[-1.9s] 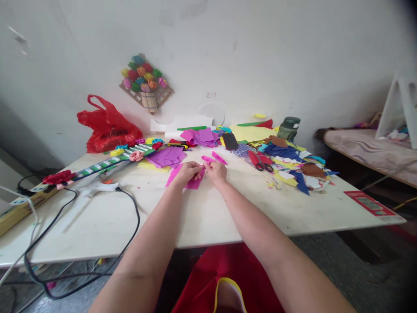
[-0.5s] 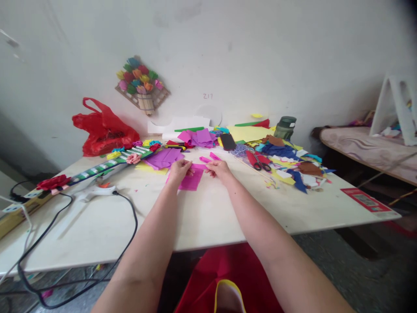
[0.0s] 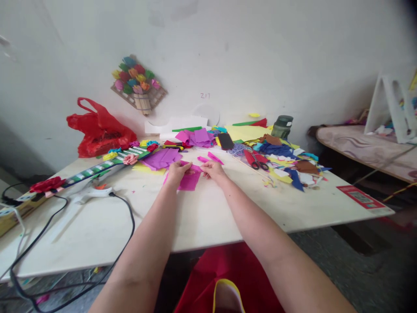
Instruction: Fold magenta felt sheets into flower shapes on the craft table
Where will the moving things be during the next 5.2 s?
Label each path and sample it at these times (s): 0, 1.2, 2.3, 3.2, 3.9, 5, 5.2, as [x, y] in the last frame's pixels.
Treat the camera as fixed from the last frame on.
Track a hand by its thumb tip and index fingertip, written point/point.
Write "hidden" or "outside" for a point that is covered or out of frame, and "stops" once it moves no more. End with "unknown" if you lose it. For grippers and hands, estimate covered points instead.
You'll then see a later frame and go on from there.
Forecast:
folded magenta strip: [192, 167] [222, 158] [231, 167] stops
magenta square sheet: [189, 180] [189, 180] [191, 174] [191, 174] [194, 169] stops
stack of magenta sheets: [188, 183] [188, 183] [191, 176] [190, 177] [197, 177] stops
left hand: [194, 163]/[191, 165] [183, 163]/[181, 163] [189, 165]/[187, 165] [192, 166]/[190, 166] [197, 177]/[198, 178] stops
right hand: [199, 167]/[201, 167] [221, 161]/[219, 163] [207, 174]/[200, 171] [205, 175]/[201, 176] [207, 172]/[201, 173] [208, 177]/[202, 176] [208, 177]/[203, 177]

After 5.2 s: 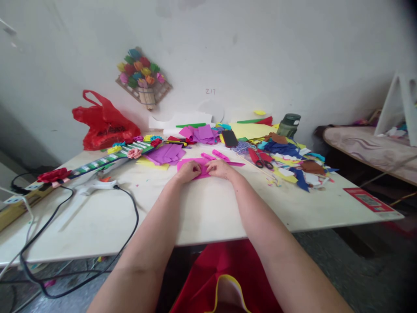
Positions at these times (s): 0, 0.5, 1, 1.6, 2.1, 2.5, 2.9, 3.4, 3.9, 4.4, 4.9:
magenta square sheet: [199, 165] [196, 163] [191, 155] [198, 161] [203, 171] [204, 173] stops
left hand: [198, 173]/[200, 175] [206, 170]/[201, 169] [192, 155]/[191, 158] [193, 156]/[194, 154] [201, 164]/[201, 164] [202, 166]/[201, 166] [201, 166]/[200, 166] [200, 165]/[199, 163] [197, 165]/[199, 162] [197, 164]/[199, 162] [199, 167]/[202, 161]
right hand: [211, 173]/[206, 173] [209, 167]/[207, 169] [208, 161]/[207, 152] [221, 145]/[211, 154] [214, 152]/[210, 157] [208, 163]/[210, 162] [208, 164]/[210, 163] [209, 164]/[208, 160] [211, 164]/[209, 160] stops

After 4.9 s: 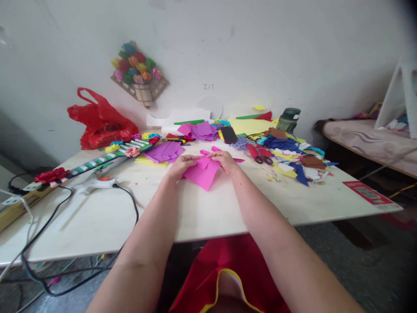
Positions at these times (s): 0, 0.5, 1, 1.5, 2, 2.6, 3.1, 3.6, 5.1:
left hand: [198, 164]/[201, 158] [199, 164]/[201, 159] [198, 163]/[201, 160] [204, 163]/[199, 168] [203, 162]/[196, 168] [204, 166]/[194, 169] [205, 168]/[199, 170] [205, 167]/[199, 170] [204, 163]/[197, 167]
right hand: [212, 159]/[208, 157] [209, 153]/[209, 157] [207, 158]/[210, 161] [204, 161]/[208, 165] stops

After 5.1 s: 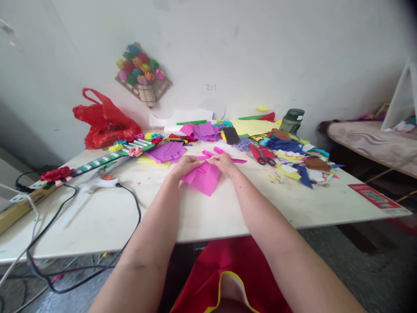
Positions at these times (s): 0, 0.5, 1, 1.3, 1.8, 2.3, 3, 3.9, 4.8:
left hand: [206, 163]/[199, 167] [199, 159]/[190, 166] [206, 168]/[202, 169] [202, 160]/[197, 163] [199, 157]/[196, 161] [200, 157]/[194, 163] [203, 160]/[202, 165] [201, 170]/[204, 156] [200, 162]/[199, 161]
right hand: [205, 161]/[208, 165] [208, 157]/[213, 162] [204, 164]/[208, 168] [209, 153]/[209, 159] [204, 165]/[208, 163] unknown

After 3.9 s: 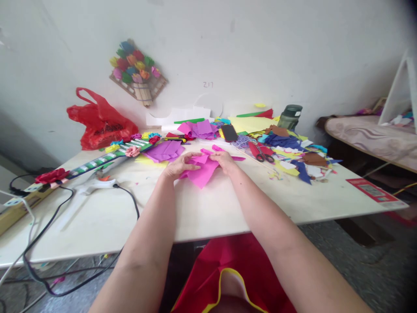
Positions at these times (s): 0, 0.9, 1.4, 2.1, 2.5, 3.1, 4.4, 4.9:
left hand: [199, 169]/[202, 155] [198, 161]/[198, 159] [194, 161]/[197, 159] [198, 164]/[201, 157] [194, 161]/[200, 159] [203, 164]/[199, 167] [204, 170]/[198, 170] [203, 156]/[197, 161]
right hand: [208, 157]/[210, 158] [207, 160]/[205, 157] [209, 159]/[205, 157] [204, 155]/[207, 159] [203, 158]/[210, 162] [202, 162]/[209, 166] [202, 160]/[207, 163] [204, 154]/[205, 156]

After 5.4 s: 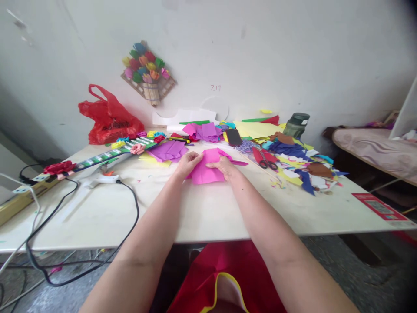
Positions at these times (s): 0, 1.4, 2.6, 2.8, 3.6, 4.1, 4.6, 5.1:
magenta square sheet: [207, 168] [204, 172] [204, 173] stops
right hand: [204, 165]/[206, 160] [208, 161]/[205, 159] [210, 163]/[206, 163] [209, 159]/[206, 164] [203, 162]/[207, 167] [202, 162]/[209, 168] stops

